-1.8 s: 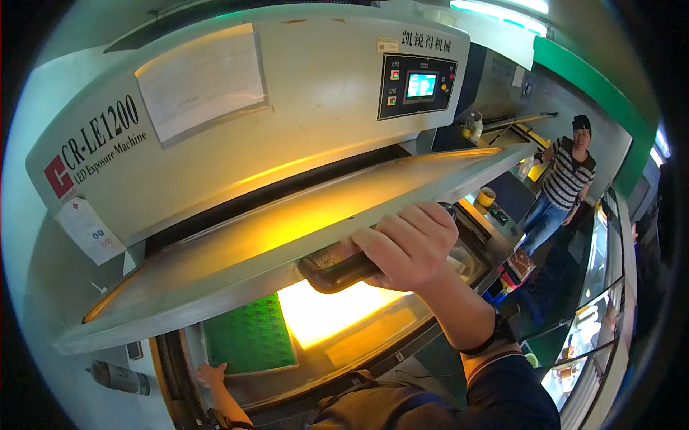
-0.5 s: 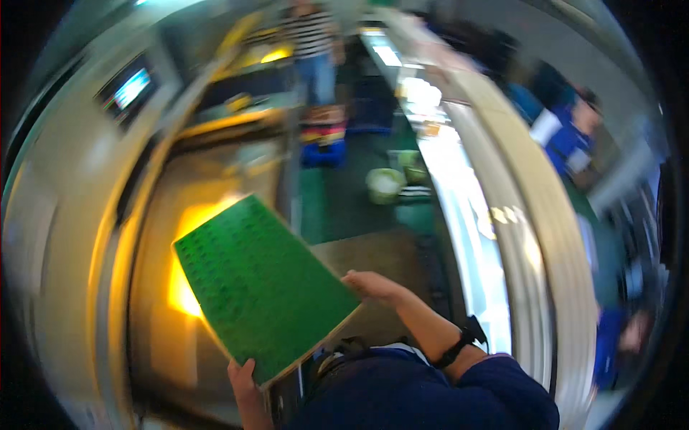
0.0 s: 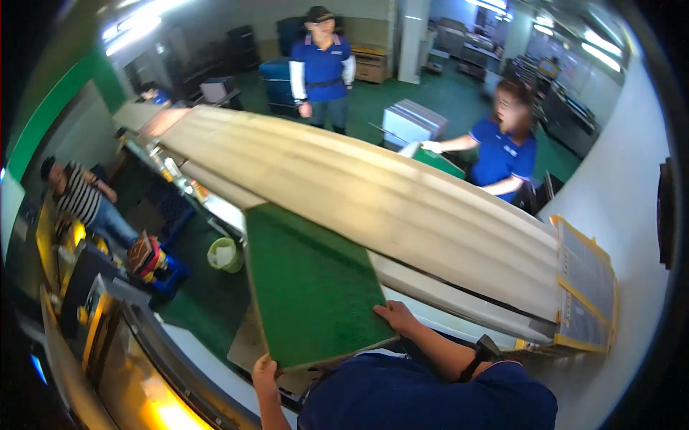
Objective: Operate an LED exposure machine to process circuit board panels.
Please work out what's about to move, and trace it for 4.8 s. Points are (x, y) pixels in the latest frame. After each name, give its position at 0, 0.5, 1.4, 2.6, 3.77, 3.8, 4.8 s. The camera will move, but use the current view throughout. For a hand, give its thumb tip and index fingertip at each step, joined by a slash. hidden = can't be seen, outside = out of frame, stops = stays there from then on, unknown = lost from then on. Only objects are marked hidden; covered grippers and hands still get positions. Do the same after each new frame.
green circuit board panel: (312, 286) (371, 292) (372, 279) (372, 279) (372, 279) (372, 279) hidden
left hand: (271, 362)/(270, 356) (319, 347)/(317, 341) (279, 301)/(282, 298) (329, 357)/(331, 358) outside/(290, 429) outside (309, 424)/(310, 421)
right hand: (372, 309)/(376, 318) (384, 307)/(377, 319) (310, 338)/(307, 337) (335, 365)/(336, 359) outside/(293, 422) outside/(290, 425) (309, 421)/(305, 415)

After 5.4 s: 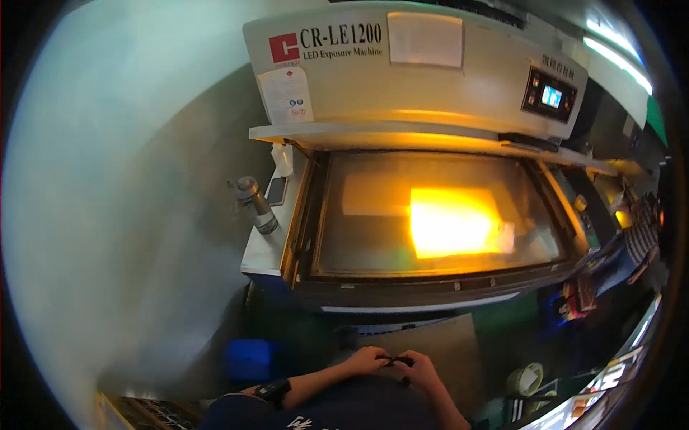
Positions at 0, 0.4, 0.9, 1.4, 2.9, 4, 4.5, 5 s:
left hand: (386, 362)/(385, 359) (390, 363)/(392, 360) (374, 303)/(376, 303) (351, 271)/(354, 270) (258, 189)/(260, 188) (246, 206)/(247, 205) (240, 232)/(242, 230) (244, 226)/(246, 223)
right hand: (396, 364)/(399, 361) (396, 365)/(402, 364) (381, 309)/(386, 306) (362, 279)/(368, 280) (399, 322)/(400, 323) (389, 303)/(390, 304) stops

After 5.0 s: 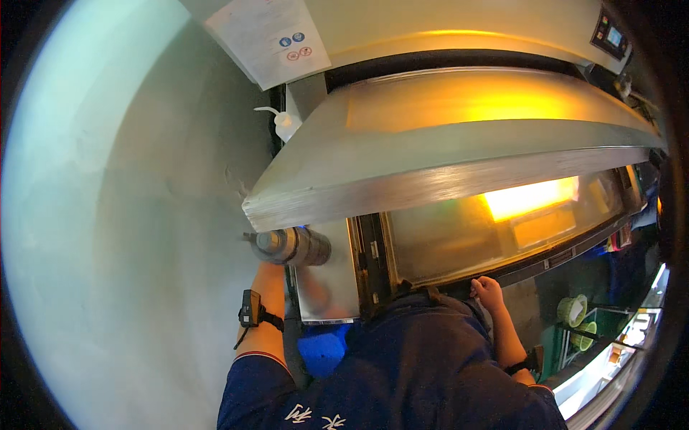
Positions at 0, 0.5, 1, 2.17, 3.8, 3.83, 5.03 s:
left hand: (274, 247)/(273, 238) (281, 241)/(281, 232) (294, 216)/(294, 207) (313, 208)/(305, 187) (305, 285)/(294, 279) (305, 286)/(293, 280) (522, 341)/(516, 341)
right hand: (473, 282)/(474, 289) (474, 279)/(475, 289) (468, 278)/(470, 287) (469, 279)/(469, 289) (442, 311)/(446, 315) (442, 312)/(446, 315) (539, 354)/(531, 353)

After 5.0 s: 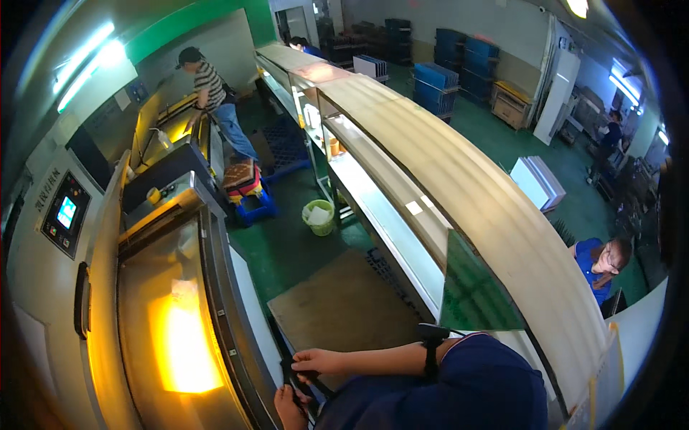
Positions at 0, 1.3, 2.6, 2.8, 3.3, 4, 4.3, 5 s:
green circuit board panel: hidden hidden (487, 239) (441, 240) (262, 301) (204, 406) (211, 407) (180, 413)
framed transparent lid with black handle: (104, 290) (104, 290) (104, 290) (104, 290) (104, 290) (104, 290) (104, 290) (185, 364)
left hand: (285, 387)/(292, 384) (292, 372)/(295, 367) (340, 300)/(344, 296) (332, 277)/(346, 277) (260, 355)/(260, 347) (236, 413)/(220, 417) (238, 413)/(223, 415) (250, 365)/(252, 357)
right hand: (291, 366)/(295, 372) (318, 355)/(322, 355) (435, 286)/(428, 278) (455, 327)/(445, 321) (383, 295)/(379, 285) (207, 340)/(202, 334) (103, 292)/(87, 270) (258, 313)/(259, 308)

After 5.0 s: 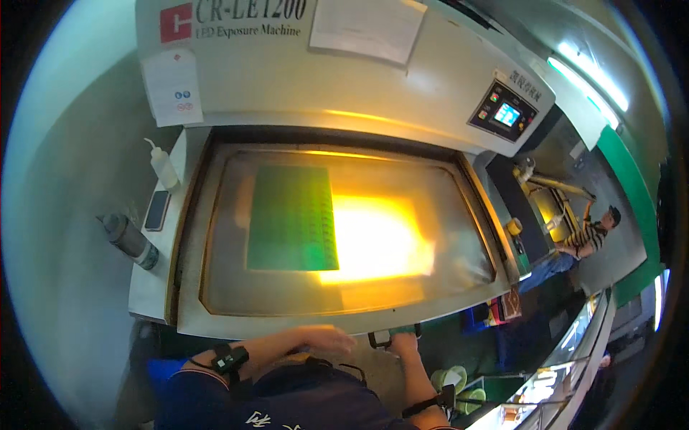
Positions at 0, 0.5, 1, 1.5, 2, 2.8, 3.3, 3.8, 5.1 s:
framed transparent lid with black handle: (344, 236) (355, 244) (341, 251) stops
long tape-wrapped squeegee: (372, 293) (372, 293) (372, 293) (372, 293) (377, 293) (467, 321) (312, 299) (283, 175) (312, 166)
left hand: (351, 350)/(355, 344) (315, 294)/(307, 268) (336, 306)/(308, 274) (333, 314)/(301, 276) (342, 310)/(310, 273) (359, 311)/(333, 277) (260, 319)/(271, 297) (248, 185)/(257, 174) (275, 171)/(287, 159)
right hand: (393, 344)/(396, 343) (374, 358)/(382, 349) (358, 374)/(358, 376) (407, 320)/(410, 312) (406, 335)/(406, 326) (475, 362)/(475, 352) (347, 309)/(334, 293) (319, 185)/(306, 172) (345, 172)/(332, 158)

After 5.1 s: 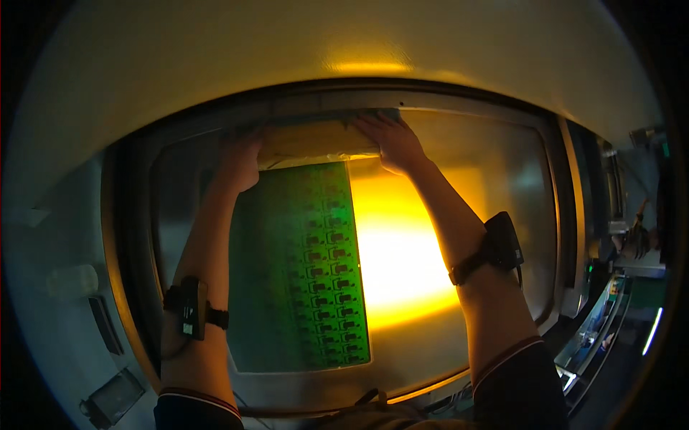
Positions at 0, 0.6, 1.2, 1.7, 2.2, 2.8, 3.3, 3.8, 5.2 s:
long tape-wrapped squeegee: (315, 140) (329, 369) (368, 333) (375, 357) (277, 217) (362, 340) (392, 361) (406, 313) hidden
left hand: (245, 158)/(266, 127) (283, 395)/(292, 382) (351, 398)/(362, 369) (337, 406)/(350, 383) (221, 272)/(224, 245) (307, 361)/(325, 341) (371, 411)/(375, 397) outside/(365, 418) (271, 395)/(253, 380)
right hand: (381, 142)/(355, 116) (387, 395)/(373, 380) (569, 271)/(575, 265) (505, 316)/(515, 299) (433, 390)/(447, 374) (419, 386)/(427, 366) (438, 370)/(428, 360) (442, 323)/(433, 315) (408, 397)/(428, 394)

